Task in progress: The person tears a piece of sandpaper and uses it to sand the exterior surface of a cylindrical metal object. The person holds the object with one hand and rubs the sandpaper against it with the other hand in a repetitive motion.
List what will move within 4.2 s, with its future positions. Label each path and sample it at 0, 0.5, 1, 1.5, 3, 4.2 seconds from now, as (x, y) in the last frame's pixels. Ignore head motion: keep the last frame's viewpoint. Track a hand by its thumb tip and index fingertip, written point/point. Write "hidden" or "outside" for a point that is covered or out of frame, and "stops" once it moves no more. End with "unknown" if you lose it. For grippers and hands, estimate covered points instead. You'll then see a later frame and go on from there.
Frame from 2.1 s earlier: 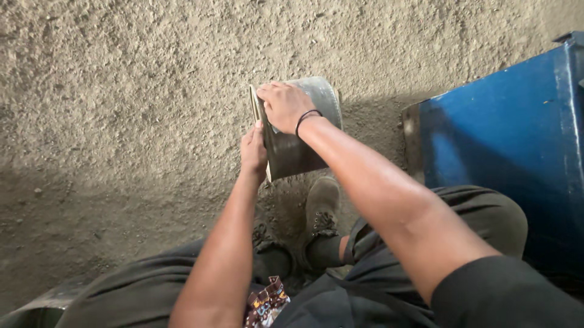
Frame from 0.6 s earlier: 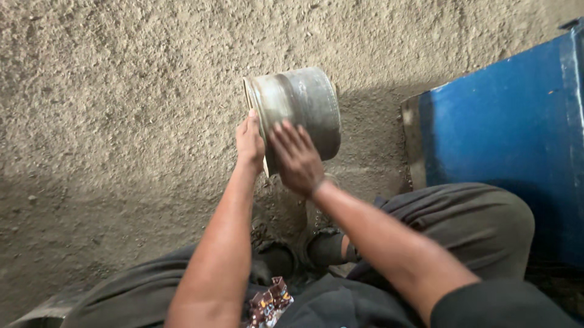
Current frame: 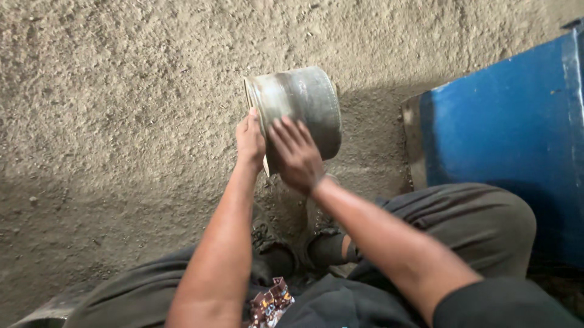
cylindrical metal pot: (296, 118) (292, 117) (291, 120) (291, 120) (272, 125) (274, 123)
left hand: (252, 113)/(267, 122) (250, 107)/(259, 114) (249, 113)/(260, 121) (252, 113)/(261, 122) (239, 109)/(231, 116) (240, 108)/(238, 119)
right hand: (280, 148)/(274, 127) (281, 158)/(275, 135) (280, 138)/(273, 118) (269, 92)/(271, 77) (261, 102)/(262, 86) (256, 91)/(261, 77)

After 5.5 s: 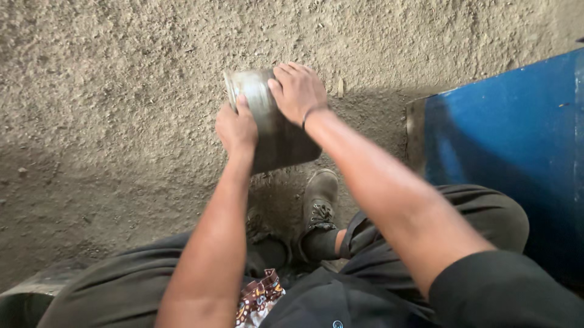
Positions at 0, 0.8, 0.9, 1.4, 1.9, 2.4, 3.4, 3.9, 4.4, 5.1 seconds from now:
right hand: (272, 81)/(278, 72) (279, 140)/(283, 116) (269, 115)/(273, 94) (278, 142)/(285, 114) (284, 142)/(289, 114) (278, 135)/(284, 109) (269, 89)/(275, 75) (266, 85)/(274, 75) (270, 89)/(276, 87) (267, 86)/(274, 76)

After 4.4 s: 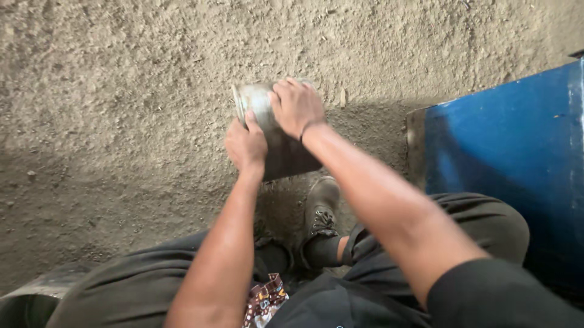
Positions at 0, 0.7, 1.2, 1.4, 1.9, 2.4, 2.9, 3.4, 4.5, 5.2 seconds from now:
left hand: (249, 111)/(246, 120) (250, 110)/(247, 123) (250, 109)/(247, 121) (250, 110)/(247, 122) (252, 114)/(249, 127) (253, 110)/(249, 123) (239, 111)/(255, 128) (241, 117)/(257, 121) (245, 118)/(258, 126) (239, 116)/(252, 124)
right hand: (273, 98)/(278, 97) (271, 95)/(277, 87) (268, 92)/(273, 88) (275, 138)/(278, 115) (270, 115)/(272, 98) (270, 103)/(272, 91) (266, 103)/(267, 97) (254, 111)/(248, 105) (258, 122)/(252, 106) (252, 110)/(244, 100)

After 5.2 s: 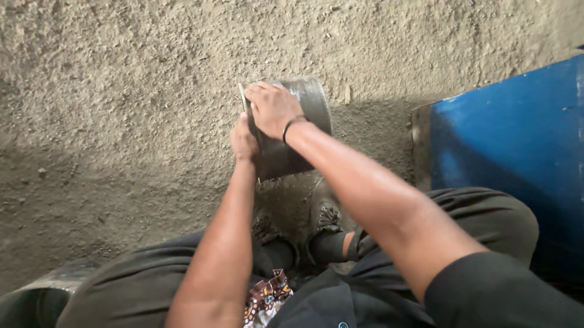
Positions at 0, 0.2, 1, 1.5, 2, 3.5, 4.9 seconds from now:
small dark piece of sandpaper: hidden (278, 118) (288, 124) (308, 129) hidden hidden (322, 103)
left hand: (243, 113)/(256, 121) (240, 110)/(256, 116) (247, 106)/(255, 118) stops
right hand: (255, 106)/(248, 96) (264, 143)/(255, 120) (278, 148)/(270, 124) (282, 152)/(286, 127) (276, 123)/(283, 98) (290, 89)/(299, 82) (293, 122)/(303, 101)

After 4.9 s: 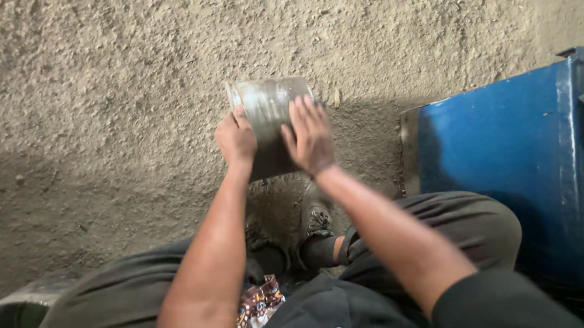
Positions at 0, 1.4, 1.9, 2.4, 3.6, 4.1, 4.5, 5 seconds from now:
small dark piece of sandpaper: (312, 108) (312, 94) (315, 107) (318, 117) (312, 97) (314, 110) (318, 115) (316, 104)
right hand: (283, 127)/(293, 105) (277, 104)/(289, 93) (285, 124)/(294, 103) (288, 134)/(298, 110) (281, 110)/(291, 97) (282, 124)/(290, 106) (285, 134)/(295, 111) (286, 122)/(295, 103)

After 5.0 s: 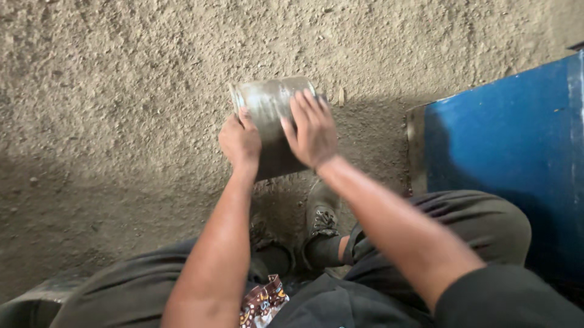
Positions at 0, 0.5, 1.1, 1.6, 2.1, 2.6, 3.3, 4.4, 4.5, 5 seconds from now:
small dark piece of sandpaper: (316, 102) (315, 91) (313, 95) (316, 94) (317, 95) (315, 81) (320, 108) (322, 99) (323, 117) (319, 106)
right hand: (286, 120)/(294, 102) (280, 105)/(291, 88) (277, 115)/(289, 94) (280, 112)/(294, 92) (282, 110)/(295, 90) (278, 91)/(290, 77) (287, 124)/(299, 102) (290, 109)/(299, 92) (294, 133)/(304, 111) (287, 121)/(297, 99)

